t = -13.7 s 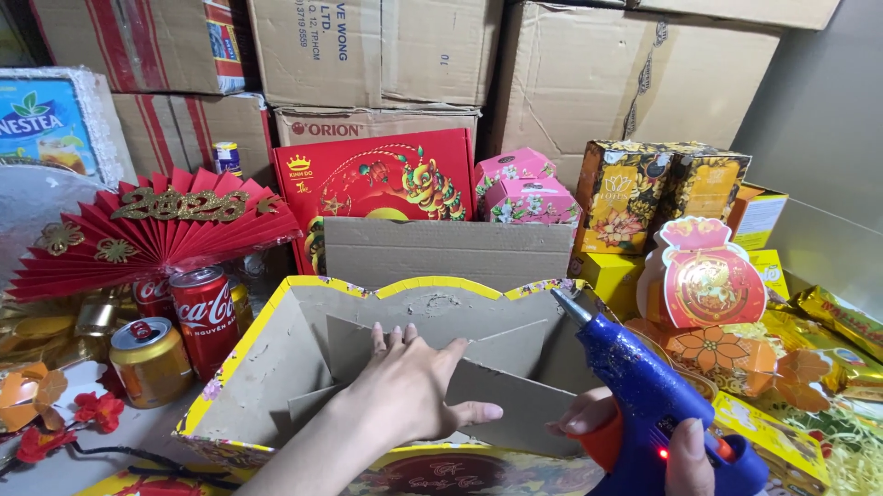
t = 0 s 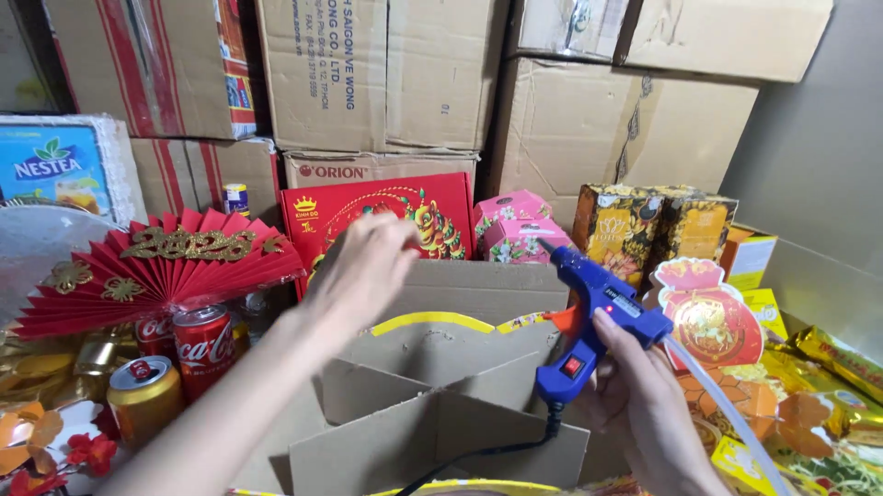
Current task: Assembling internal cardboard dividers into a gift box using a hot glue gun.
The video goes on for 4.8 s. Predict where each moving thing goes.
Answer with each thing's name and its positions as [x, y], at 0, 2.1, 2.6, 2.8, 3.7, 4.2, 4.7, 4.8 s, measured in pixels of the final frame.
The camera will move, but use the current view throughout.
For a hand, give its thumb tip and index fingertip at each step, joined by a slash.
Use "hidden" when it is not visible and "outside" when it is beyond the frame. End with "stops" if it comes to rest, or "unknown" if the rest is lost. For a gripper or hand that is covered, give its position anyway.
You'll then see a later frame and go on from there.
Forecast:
blue hot glue gun: [602, 303] [702, 362] [629, 336] [602, 312] [506, 332] [530, 334] stops
flat brown cardboard sheet: [462, 293] [419, 402] [406, 408] [406, 407] [402, 418] [417, 415] stops
left hand: [407, 255]/[413, 234] [368, 485]/[412, 447] [288, 480]/[377, 380] [287, 480]/[383, 391] [400, 434]/[410, 380] [399, 376]/[404, 335] [418, 370]/[433, 329] [419, 369]/[433, 337]
right hand: [600, 317]/[606, 363] [706, 422]/[667, 381] [644, 373]/[581, 380] [621, 332]/[573, 394] [493, 345]/[473, 348] [523, 330]/[500, 338] [516, 338]/[496, 357] [515, 338]/[499, 356]

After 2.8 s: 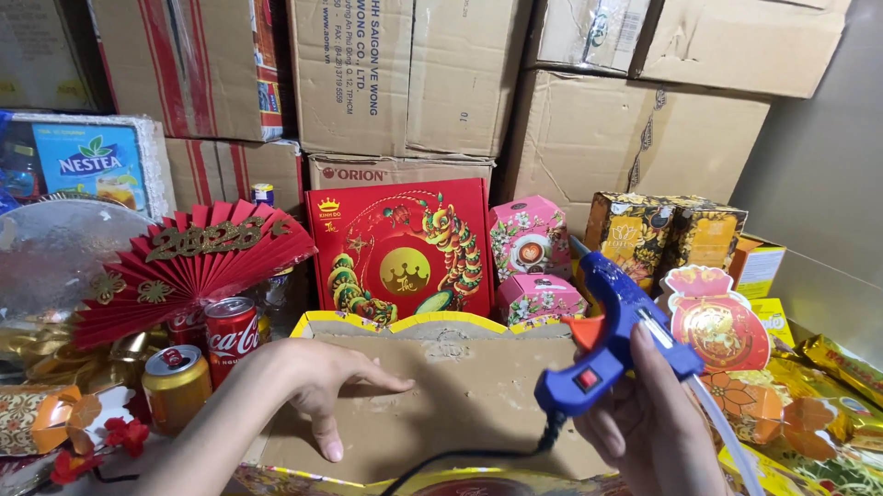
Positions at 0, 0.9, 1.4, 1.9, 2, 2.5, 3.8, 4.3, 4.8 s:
blue hot glue gun: [621, 314] [529, 331] [550, 334] [543, 341] stops
left hand: [328, 460]/[410, 383] [428, 423]/[433, 375] [423, 371]/[427, 333] [442, 365]/[455, 328] [442, 365]/[455, 335] [442, 333]/[446, 327] [444, 334]/[447, 322] [442, 328]/[446, 331] [439, 324]/[449, 328]
right hand: [638, 333]/[592, 388] [517, 342]/[497, 346] [544, 330]/[521, 337] [536, 337]/[516, 355] [535, 338]/[520, 354] [534, 340]/[515, 348] stops

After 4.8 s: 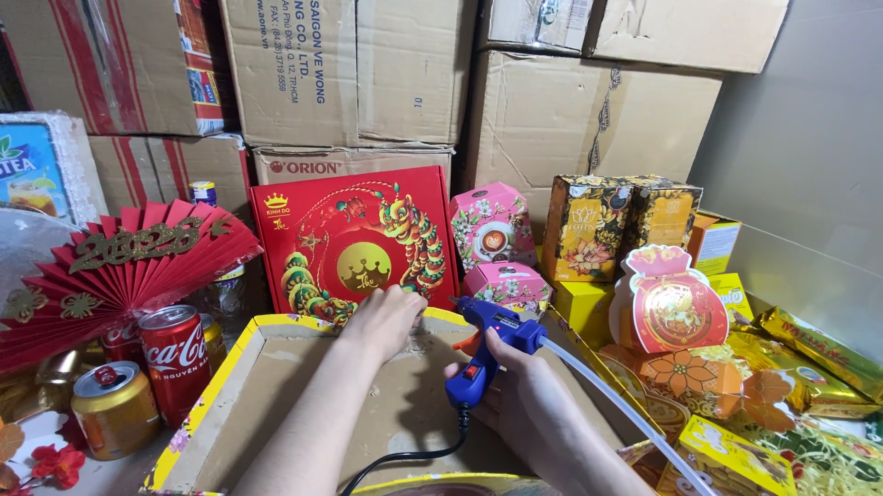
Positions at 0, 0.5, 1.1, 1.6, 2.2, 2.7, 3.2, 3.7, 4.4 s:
blue hot glue gun: [498, 329] [498, 330] [496, 330] [495, 331] [493, 332] [494, 335] [475, 336] [442, 328] [481, 318]
left hand: [397, 319]/[408, 322] [383, 309]/[397, 297] [371, 304]/[384, 295] [389, 328]/[397, 326] [352, 297]/[357, 265] [384, 422]/[401, 344] [378, 400]/[382, 299] [377, 399]/[365, 303] [375, 401]/[390, 298]
right hand: [489, 329]/[467, 345] [488, 330]/[468, 345] [486, 331]/[458, 347] [485, 331]/[461, 343] [485, 331]/[456, 348] [485, 334]/[458, 350] [462, 336]/[444, 363] [425, 335]/[430, 357] [467, 323]/[453, 350]

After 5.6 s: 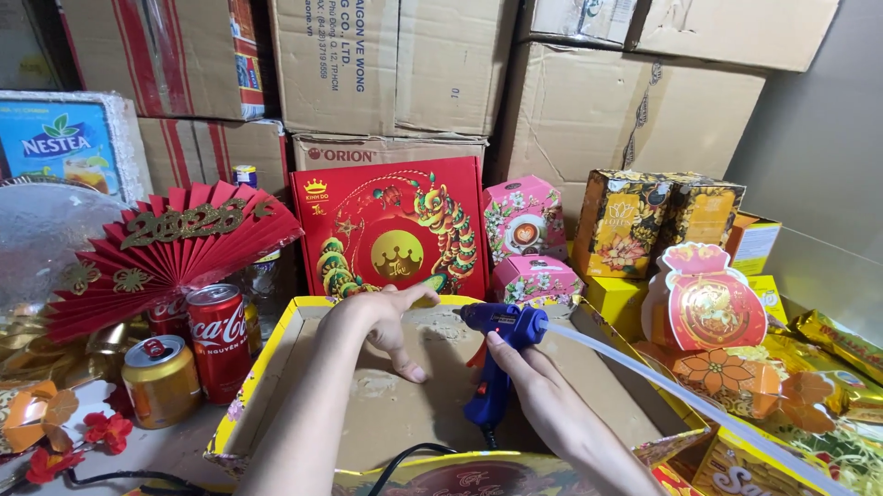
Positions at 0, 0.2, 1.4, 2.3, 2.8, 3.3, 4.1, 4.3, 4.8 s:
left hand: [418, 380]/[437, 297] [419, 380]/[440, 287] [424, 379]/[437, 320] [422, 378]/[443, 283] [420, 380]/[431, 283] [419, 380]/[428, 287] [416, 378]/[451, 325] [417, 379]/[450, 325] [416, 380]/[440, 335]
right hand: [491, 334]/[480, 357] [497, 329]/[483, 360] [501, 326]/[488, 359] [495, 328]/[492, 373] [490, 330]/[485, 374] [487, 334]/[483, 376] [488, 333]/[487, 382] [492, 330]/[482, 373] [503, 324]/[492, 352]

